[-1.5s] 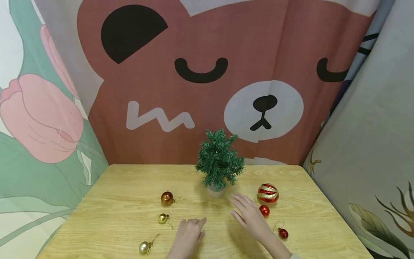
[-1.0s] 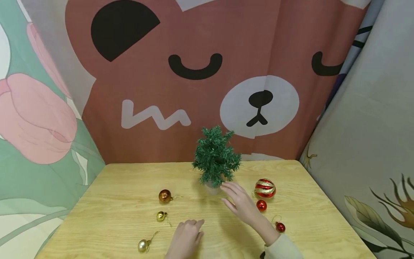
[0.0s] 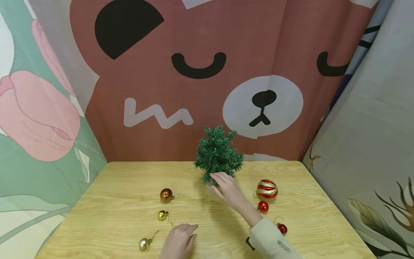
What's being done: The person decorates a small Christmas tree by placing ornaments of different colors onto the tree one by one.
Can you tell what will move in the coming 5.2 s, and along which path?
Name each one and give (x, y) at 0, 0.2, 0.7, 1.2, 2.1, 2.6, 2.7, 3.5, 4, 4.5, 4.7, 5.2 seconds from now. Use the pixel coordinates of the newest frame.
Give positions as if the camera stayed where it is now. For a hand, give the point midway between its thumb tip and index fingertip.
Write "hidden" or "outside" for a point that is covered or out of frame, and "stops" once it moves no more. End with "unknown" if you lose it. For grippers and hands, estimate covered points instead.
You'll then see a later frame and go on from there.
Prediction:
matte pale gold ball ornament: (144, 245) (144, 245) (144, 245) (144, 245) (144, 245) (143, 244) (143, 244) (143, 244) (147, 238) (154, 230) (157, 227) (163, 220)
left hand: (200, 232) (197, 232) (187, 231) (170, 230) (145, 235) (147, 239) (148, 240) (147, 244) (150, 239) (156, 231) (159, 227) (167, 220)

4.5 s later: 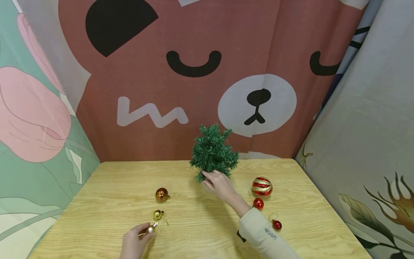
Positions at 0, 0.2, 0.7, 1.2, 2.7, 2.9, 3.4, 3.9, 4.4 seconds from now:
matte pale gold ball ornament: (150, 230) (153, 227) (159, 220) (166, 213) (185, 192) (187, 190) (189, 186) (192, 185) (195, 186)
left hand: (152, 231) (155, 227) (163, 219) (169, 213) (188, 191) (190, 189) (192, 186) (195, 184) (199, 186)

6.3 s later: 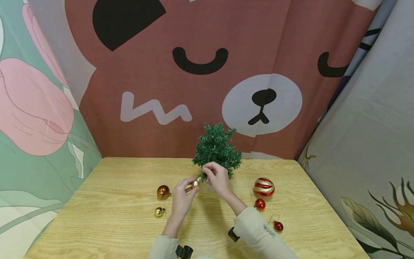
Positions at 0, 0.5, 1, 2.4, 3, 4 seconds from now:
matte pale gold ball ornament: (195, 183) (195, 183) (194, 182) (197, 189) (198, 192) (202, 187)
left hand: (199, 184) (199, 184) (198, 183) (201, 189) stops

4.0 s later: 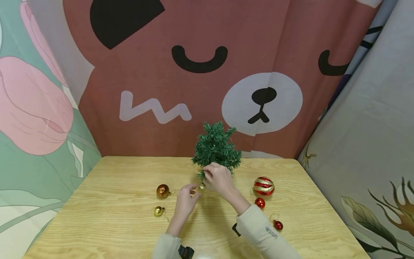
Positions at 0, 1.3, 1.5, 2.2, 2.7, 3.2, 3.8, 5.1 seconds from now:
left hand: (201, 191) (193, 195) (191, 195) (182, 196) (174, 197) (164, 198) (159, 200) (158, 205)
right hand: (206, 171) (208, 162) stops

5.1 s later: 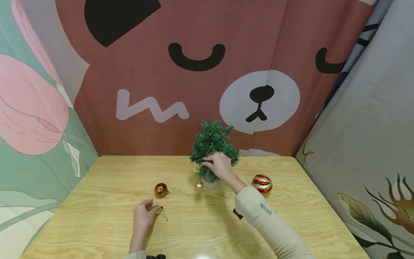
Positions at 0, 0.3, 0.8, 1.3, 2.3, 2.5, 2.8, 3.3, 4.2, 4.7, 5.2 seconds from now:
shiny gold ball ornament: (157, 210) (156, 209) (156, 206) (161, 201) (171, 188) (173, 185) (176, 183) (183, 175) (190, 166) (193, 163) (194, 161)
left hand: (156, 205) (157, 208) (156, 207) (161, 202) (172, 190) (174, 187) (176, 184) (184, 176) (191, 166) (193, 163) (195, 161)

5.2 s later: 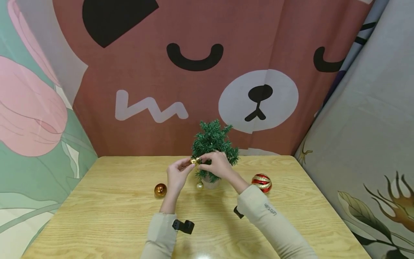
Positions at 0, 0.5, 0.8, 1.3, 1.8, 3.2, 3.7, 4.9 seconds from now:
left hand: (194, 161) (192, 162) (190, 164) (189, 165) (189, 164) (194, 166) (194, 168) (193, 170)

